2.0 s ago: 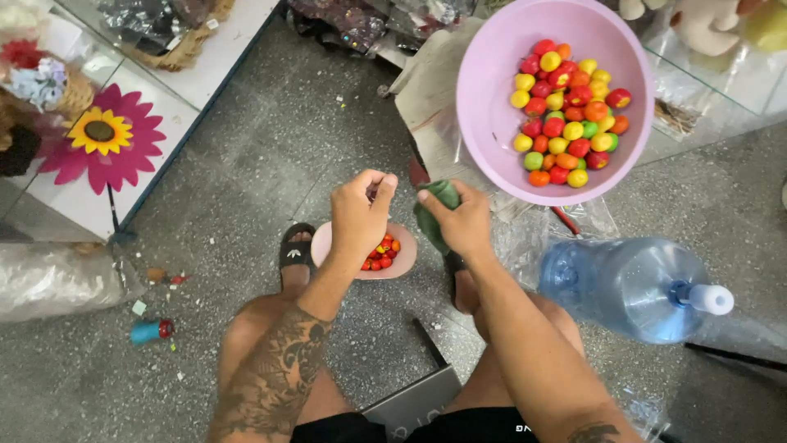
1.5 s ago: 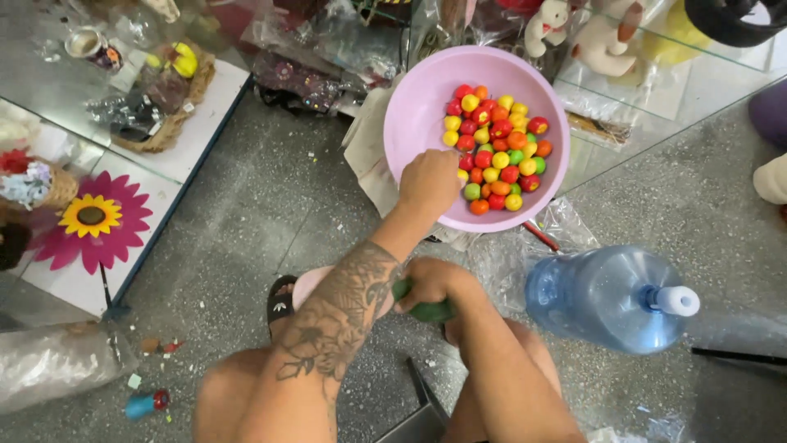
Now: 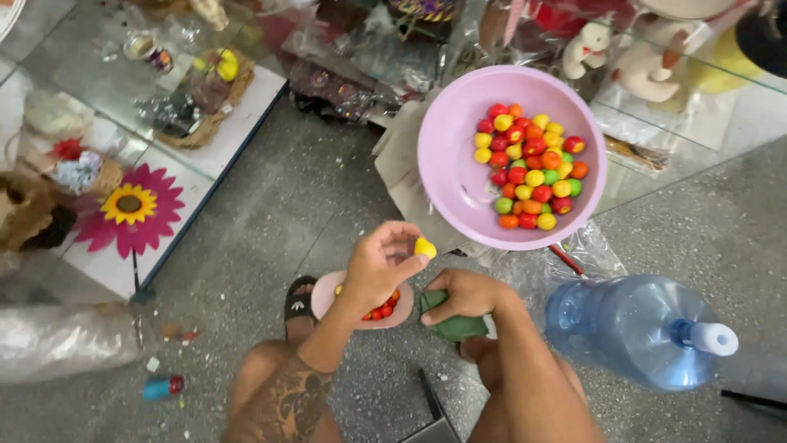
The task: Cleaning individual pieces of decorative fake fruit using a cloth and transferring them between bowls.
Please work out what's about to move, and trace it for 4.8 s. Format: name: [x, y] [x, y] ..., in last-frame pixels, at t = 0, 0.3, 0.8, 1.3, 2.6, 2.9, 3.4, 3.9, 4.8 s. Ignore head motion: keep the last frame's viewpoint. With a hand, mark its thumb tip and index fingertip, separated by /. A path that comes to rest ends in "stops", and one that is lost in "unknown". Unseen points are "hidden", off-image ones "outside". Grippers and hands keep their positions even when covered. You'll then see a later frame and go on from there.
green cloth: [453, 321] [409, 280] [356, 260] [371, 256] [379, 257] [371, 249] stops
small yellow fake fruit: [424, 249] [366, 260] [339, 242] [362, 238] [358, 240] [361, 237] stops
left hand: [426, 258]/[417, 229] [369, 269]/[363, 243] [341, 250]/[333, 230] [366, 249]/[358, 233] [362, 248]/[353, 232] [361, 243]/[359, 230] [361, 241]/[364, 228] [364, 245]/[363, 232] [361, 244]/[364, 240]
right hand: [421, 320]/[431, 313] [399, 262]/[403, 258] [359, 221]/[349, 230] [358, 246]/[362, 227] [377, 228]/[381, 239] [357, 230]/[363, 223] [360, 238]/[370, 216] [366, 234]/[369, 227] [360, 240]/[370, 241]

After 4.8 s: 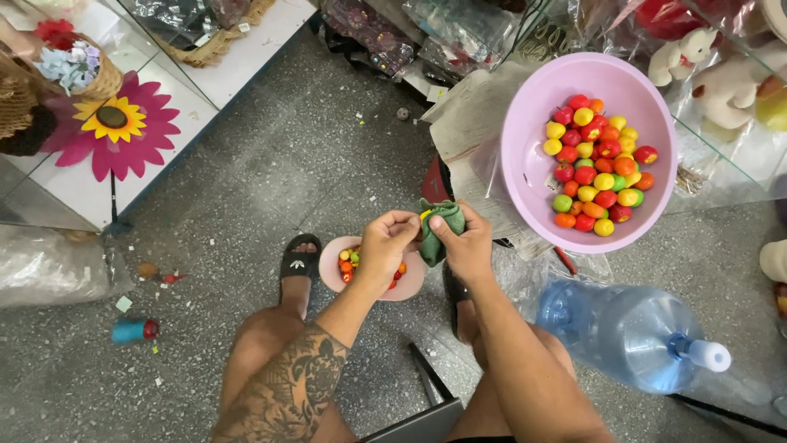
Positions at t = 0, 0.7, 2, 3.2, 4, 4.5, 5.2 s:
green cloth: [439, 229] [440, 228] [431, 227] [436, 228] [434, 232] [448, 233] [455, 234]
small yellow fake fruit: [425, 215] [426, 217] [418, 215] [422, 215] [422, 220] [403, 238] hidden
left hand: [419, 218]/[419, 215] [431, 227]/[418, 216] [415, 210]/[420, 209] [417, 215]/[419, 205] [419, 217]/[422, 211] [411, 244]/[409, 231] [391, 251]/[396, 236]
right hand: [429, 216]/[435, 218] [431, 210]/[433, 209] [408, 232]/[422, 207] [417, 227]/[430, 207] [412, 236]/[429, 212] [444, 212]/[449, 215] [452, 212]/[456, 218]

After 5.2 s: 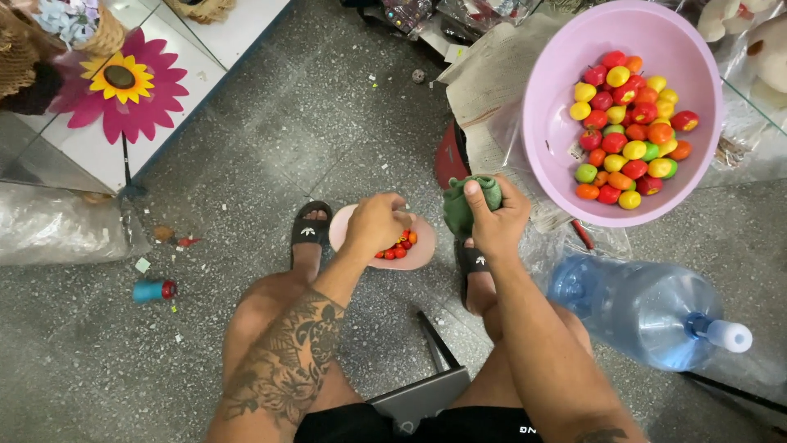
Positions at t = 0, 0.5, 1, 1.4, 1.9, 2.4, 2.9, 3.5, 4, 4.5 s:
green cloth: [467, 203] [464, 239] [492, 386] [431, 362] [388, 264] [268, 301] hidden hidden hidden outside
black metal chair with grey coffee-print seat: [424, 404] [424, 404] [424, 404] [424, 404] [424, 404] [424, 404] [424, 404] [424, 404] outside [392, 429]
left hand: [400, 220]/[407, 204] [414, 224]/[413, 206] [411, 358]/[411, 330] [461, 392]/[446, 330] [394, 254]/[394, 272] [286, 232]/[281, 267] unknown
right hand: [465, 179]/[469, 186] [459, 211]/[466, 230] [505, 349]/[515, 338] [462, 347]/[434, 308] [402, 258]/[393, 259] [533, 297]/[525, 296] [783, 97]/[702, 117] [691, 88]/[641, 103] outside outside

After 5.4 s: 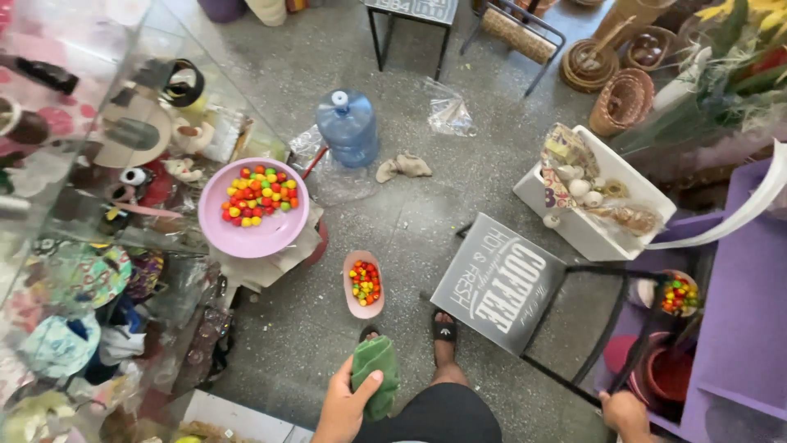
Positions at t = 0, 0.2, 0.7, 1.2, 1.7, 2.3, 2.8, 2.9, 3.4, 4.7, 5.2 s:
green cloth: [374, 374] [356, 377] [381, 397] [350, 366] [354, 354] [437, 249] [451, 296] [442, 293] [433, 283] [476, 299] [475, 268]
black metal chair with grey coffee-print seat: [498, 283] [515, 302] [495, 365] [506, 374] [506, 374] [506, 374] [526, 412] [521, 418] [475, 392] [454, 348] [454, 348]
left hand: [378, 370]/[378, 352] [361, 377]/[364, 352] [385, 402]/[392, 372] [343, 380]/[346, 355] [352, 353]/[357, 335] [416, 267]/[421, 256] [472, 329]/[448, 339] [472, 342]/[448, 348] [440, 353]/[431, 355] [420, 274]/[410, 270] [392, 274]/[380, 277]
right hand: [600, 391]/[617, 406] [571, 425]/outside outside [435, 358]/[440, 358] outside [423, 246]/[416, 231] [447, 299]/[441, 289] [439, 298]/[432, 289] [428, 290]/[422, 283] [464, 290]/[461, 283] [464, 267]/[463, 266]

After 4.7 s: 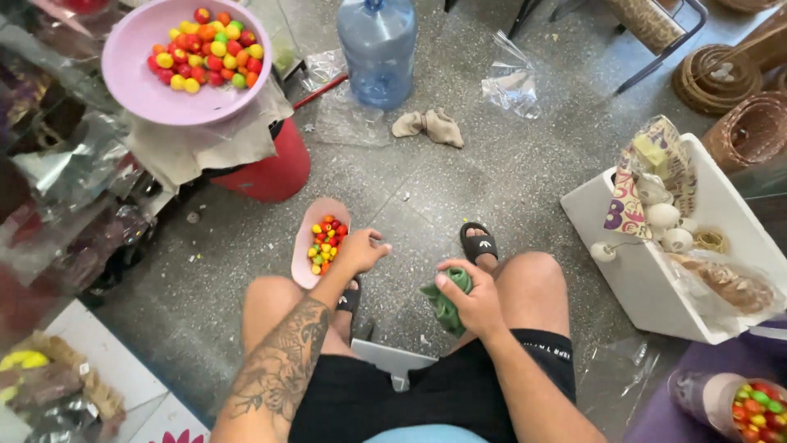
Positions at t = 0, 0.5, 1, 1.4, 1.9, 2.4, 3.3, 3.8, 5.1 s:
green cloth: [450, 299] [466, 251] [472, 254] [489, 252] [476, 248] [401, 236] [353, 238] [378, 247] [445, 292]
small pink oval bowl of fake fruit: [321, 242] [315, 249] [385, 233] [428, 227] [438, 221] stops
large lilac basin of fake fruit: [187, 59] [187, 59] [187, 59] [187, 59] [187, 59] [187, 59] [187, 59] [177, 56] [260, 147]
red bucket with black rim: [262, 162] [262, 162] [262, 162] [262, 162] [262, 162] [262, 162] [262, 162] [275, 169] [320, 227]
crumpled grey paper sheet: [203, 141] [203, 141] [203, 141] [203, 141] [203, 141] [203, 141] [203, 141] [208, 147] [253, 223]
left hand: [390, 248]/[380, 240] [365, 250]/[350, 249] [412, 251]/[414, 253] [445, 265]/[447, 258] [451, 226]/[450, 219] [387, 197]/[388, 193] [193, 107]/[190, 117] [211, 147]/[227, 185] [260, 228]/[268, 240]
right hand: [435, 278]/[436, 266] [448, 242]/[450, 244] [457, 247]/[458, 247] [474, 245]/[473, 245] [477, 217]/[467, 214] [401, 207]/[396, 203] [354, 219]/[350, 220] [375, 223]/[371, 230] [446, 258]/[439, 253]

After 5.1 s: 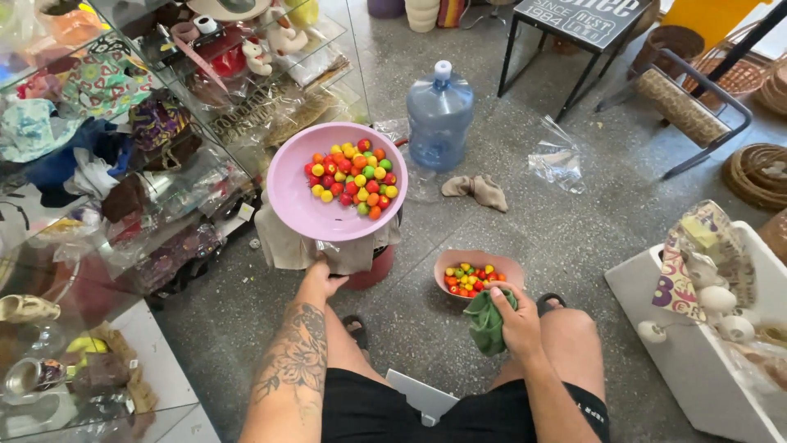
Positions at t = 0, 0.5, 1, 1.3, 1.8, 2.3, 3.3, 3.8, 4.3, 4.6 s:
green cloth: [487, 321] [502, 324] [504, 329] [491, 323] [477, 315] [486, 311] [508, 310] [509, 307] [513, 310] [516, 307]
large lilac basin of fake fruit: [337, 181] [344, 188] [343, 190] [344, 178] [377, 156] [427, 124] [467, 124] [461, 122] [512, 157] [578, 176]
red bucket with black rim: [366, 263] [376, 274] [379, 273] [378, 261] [400, 241] [429, 221] [454, 219] [461, 219] hidden hidden
crumpled grey paper sheet: [314, 247] [312, 254] [311, 261] [311, 250] [338, 225] [378, 189] [401, 180] [404, 184] [434, 204] [482, 193]
left hand: [320, 251]/[323, 265] [321, 260]/[327, 277] [320, 259]/[334, 268] [321, 249]/[329, 262] [343, 219]/[350, 223] [386, 183]/[390, 192] [420, 174]/[420, 181] [426, 179]/[427, 185] [456, 193]/[459, 203] [503, 195]/[506, 206]
right hand: [490, 289]/[484, 284] [503, 295]/[499, 291] [504, 300]/[500, 297] [486, 299]/[482, 294] [469, 290]/[466, 295] [478, 291]/[474, 298] [497, 289]/[492, 299] [496, 286]/[490, 297] [499, 288]/[493, 296] [505, 284]/[497, 295]

